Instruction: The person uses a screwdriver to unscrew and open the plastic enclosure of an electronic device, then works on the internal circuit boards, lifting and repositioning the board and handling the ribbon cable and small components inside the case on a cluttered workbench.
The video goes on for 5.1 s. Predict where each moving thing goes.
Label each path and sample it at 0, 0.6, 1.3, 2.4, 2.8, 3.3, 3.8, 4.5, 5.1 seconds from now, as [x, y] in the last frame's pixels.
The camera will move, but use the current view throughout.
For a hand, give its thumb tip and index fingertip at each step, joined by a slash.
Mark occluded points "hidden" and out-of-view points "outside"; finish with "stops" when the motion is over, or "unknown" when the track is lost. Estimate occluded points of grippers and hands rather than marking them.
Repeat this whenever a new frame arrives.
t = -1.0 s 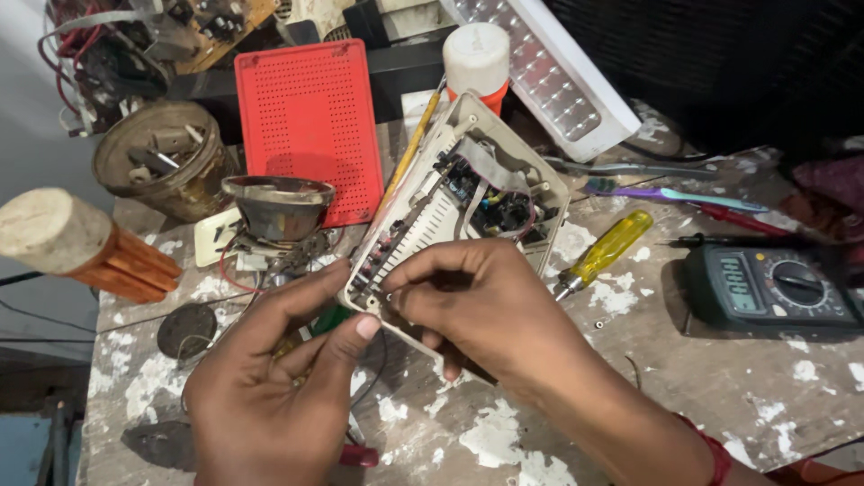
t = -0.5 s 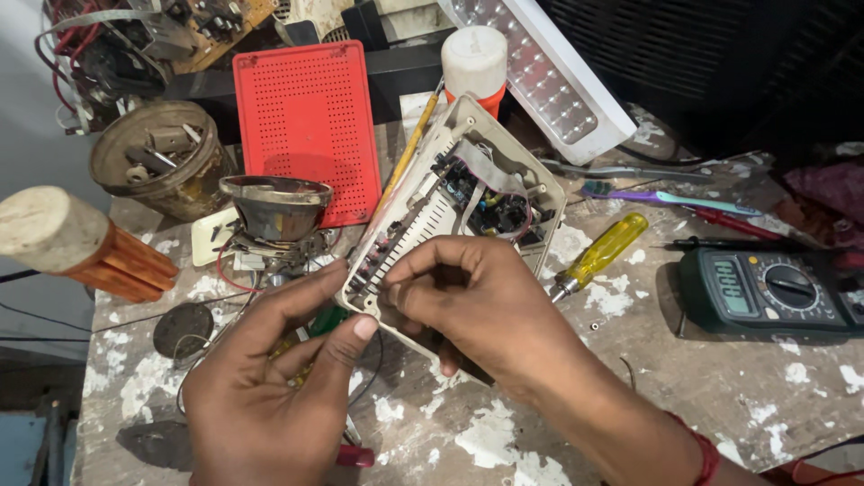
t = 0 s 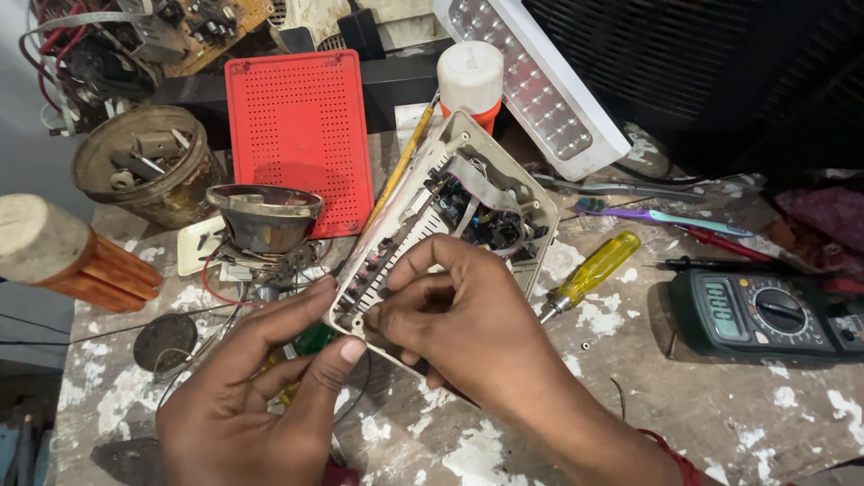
beige plastic enclosure with circuit boards: [445, 250] [444, 251] [454, 282] [473, 295] stops
left hand: [350, 345]/[326, 297] [349, 346]/[327, 299] [380, 362]/[366, 352] [541, 372]/[579, 350] [537, 298]/[538, 256] [350, 328]/[328, 303] [387, 376]/[395, 361] [385, 382]/[388, 365] [382, 382]/[386, 367]
right hand: [379, 321]/[393, 301] [383, 305]/[378, 293] [494, 313]/[480, 306] [587, 349]/[577, 347] [632, 334]/[622, 315] [594, 310]/[586, 279] [432, 393]/[432, 380] [423, 407]/[429, 388] [426, 400]/[422, 384]

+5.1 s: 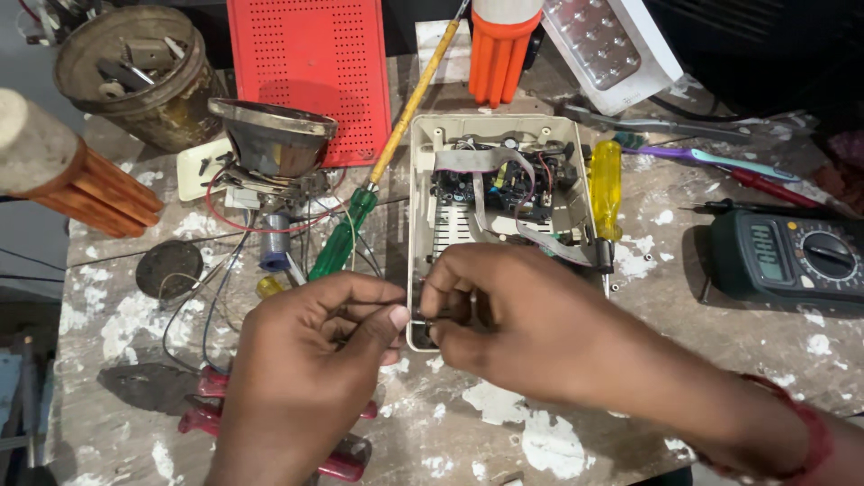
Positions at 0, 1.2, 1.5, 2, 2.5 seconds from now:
left hand: [401, 319]/[403, 305] [375, 319]/[387, 301] [378, 310]/[386, 296] [385, 311]/[392, 297] [398, 319]/[405, 304]
right hand: [448, 337]/[442, 322] [444, 339]/[442, 324] [441, 336]/[443, 322] [434, 347]/[443, 329] [433, 353]/[447, 338]

